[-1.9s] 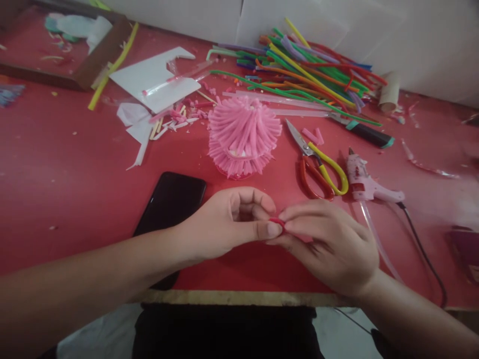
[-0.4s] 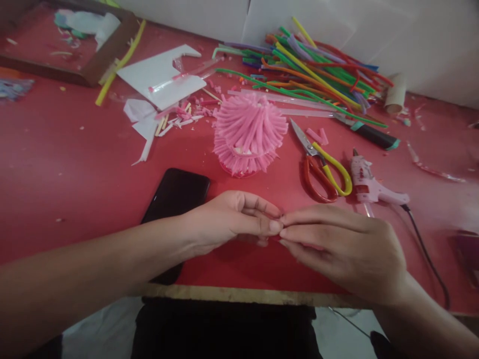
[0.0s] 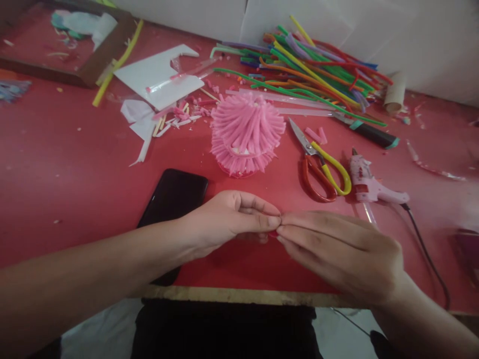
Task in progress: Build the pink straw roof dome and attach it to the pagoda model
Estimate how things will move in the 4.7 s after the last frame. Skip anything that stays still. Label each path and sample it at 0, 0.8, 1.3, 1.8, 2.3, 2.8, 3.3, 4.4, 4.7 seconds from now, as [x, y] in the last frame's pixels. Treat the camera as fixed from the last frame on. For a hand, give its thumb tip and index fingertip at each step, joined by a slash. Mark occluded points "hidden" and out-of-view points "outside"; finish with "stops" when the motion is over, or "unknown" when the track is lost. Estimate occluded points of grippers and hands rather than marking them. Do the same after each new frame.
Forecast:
small dark pink coiled disc: [276, 231] [280, 214] [280, 220] [279, 209] [278, 207] [280, 211] [278, 215] [276, 210] [280, 214]
left hand: [286, 224]/[277, 218] [288, 225]/[288, 211] [278, 221]/[276, 230] [287, 212]/[279, 216] [281, 213]/[280, 213] [284, 219]/[280, 223] [277, 223]/[282, 224] [270, 212]/[272, 218] [269, 217]/[271, 223]
right hand: [291, 240]/[276, 242] [290, 213]/[287, 216] [284, 225]/[284, 227] [283, 220]/[281, 218] [287, 213]/[283, 215] [295, 217]/[281, 224] [278, 221]/[283, 215] [281, 215]/[282, 218] [284, 218]/[276, 220]

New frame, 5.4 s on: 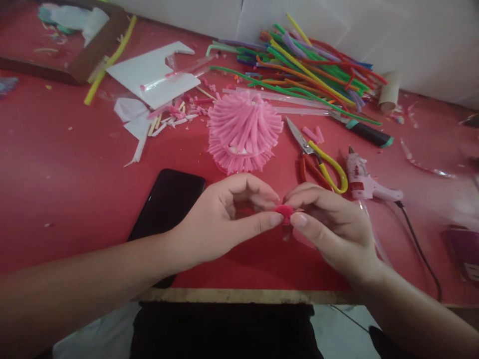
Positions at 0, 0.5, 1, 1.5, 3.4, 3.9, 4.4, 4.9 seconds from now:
small dark pink coiled disc: [284, 213] [279, 213] [297, 184] [252, 101] [267, 23] [277, 201] [275, 203] [273, 192]
pink hot glue gun: [362, 182] [362, 182] [362, 182] [362, 182] [415, 161] [467, 161] [427, 204] [387, 246]
left hand: [285, 219]/[275, 206] [282, 216]/[269, 204] [266, 209]/[247, 219] [260, 218]/[240, 234] unknown
right hand: [290, 214]/[289, 217] [281, 206]/[283, 218] [294, 190]/[294, 178] [242, 115]/[245, 96] [386, 184]/[392, 170] [373, 182]/[361, 168] unknown

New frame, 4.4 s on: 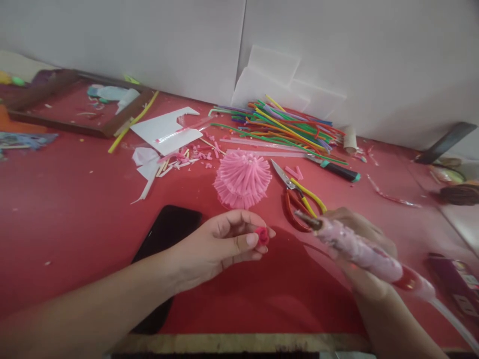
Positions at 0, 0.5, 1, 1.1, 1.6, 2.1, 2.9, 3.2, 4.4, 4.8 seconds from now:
small dark pink coiled disc: [262, 236] [259, 227] [262, 228] [263, 229] [261, 228] [259, 224] [261, 224] [260, 225] [269, 245] [271, 250]
pink hot glue gun: [371, 236] [349, 272] [345, 274] [346, 274] [348, 268] [346, 270] [341, 260] [344, 234] [352, 210] [352, 210]
left hand: [265, 241]/[261, 229] [262, 232]/[260, 215] [265, 235]/[264, 221] [266, 237]/[266, 223] [263, 233]/[264, 221] [261, 230]/[260, 217] [260, 227]/[260, 217] [260, 228]/[256, 216] [266, 245]/[262, 229] [268, 250]/[263, 236]

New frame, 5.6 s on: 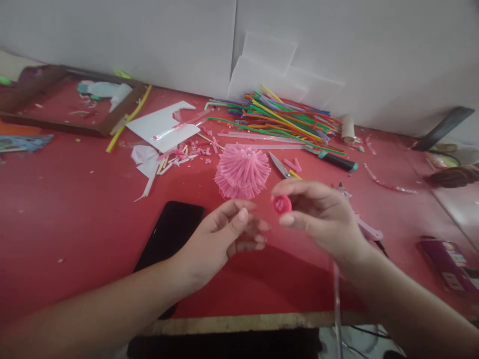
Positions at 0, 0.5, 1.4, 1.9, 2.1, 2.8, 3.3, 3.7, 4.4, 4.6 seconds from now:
small dark pink coiled disc: [282, 205] [250, 150] [247, 151] [246, 155] [246, 154] [245, 154] [245, 153] [246, 155] [246, 151] [246, 151]
left hand: [253, 212]/[257, 213] [254, 211]/[260, 221] [247, 175]/[244, 127] [253, 175]/[249, 136] [252, 174]/[248, 135] [247, 173]/[246, 138] [247, 172]/[246, 137] [247, 172]/[249, 151] [251, 153]/[247, 151] [250, 155]/[245, 155]
right hand: [274, 217]/[270, 195] [250, 160]/[240, 154] [246, 156]/[236, 146] [257, 157]/[238, 149] [255, 160]/[237, 150] [267, 165]/[234, 156] [275, 170]/[241, 153] [269, 171]/[243, 162] [251, 152]/[248, 151] [252, 155]/[249, 156]

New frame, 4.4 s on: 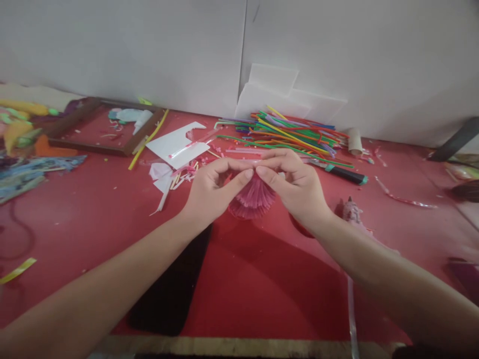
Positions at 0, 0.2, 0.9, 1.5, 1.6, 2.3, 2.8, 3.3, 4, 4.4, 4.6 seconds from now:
left hand: [258, 173]/[254, 170] [257, 174]/[253, 174] [254, 178]/[251, 176] [256, 185]/[248, 177] [256, 184]/[248, 176] [253, 184]/[244, 168] [253, 182]/[243, 169] [253, 180]/[251, 172] [255, 187]/[247, 172] [256, 184]/[249, 170] [257, 207]/[239, 157]
right hand: [259, 171]/[255, 170] [259, 174]/[256, 175] [257, 176]/[253, 175] [258, 177]/[252, 177] [258, 177]/[252, 177] [252, 169]/[250, 171] [252, 172]/[249, 174] [254, 169]/[257, 169] [253, 173]/[258, 167] [257, 171]/[261, 163] [290, 165]/[285, 165]

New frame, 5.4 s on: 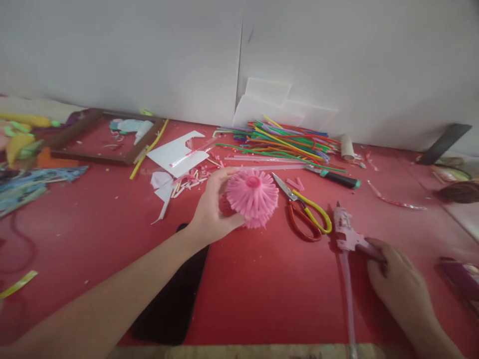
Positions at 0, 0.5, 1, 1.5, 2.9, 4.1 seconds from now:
small dark pink coiled disc: [254, 182] [247, 165] [254, 182] [252, 183] [255, 183] [257, 182]
pink hot glue gun: [348, 233] [366, 226] [395, 235] stops
left hand: [255, 215]/[240, 174] [247, 196]/[241, 177] [244, 213]/[246, 177] [258, 192]/[252, 174] [259, 188]/[261, 182] [260, 187]/[257, 176]
right hand: [372, 258]/[362, 240] [390, 230]/[376, 224] [381, 186]/[371, 175] [271, 183]/[257, 182] [264, 186]/[259, 189] [270, 181]/[262, 190]

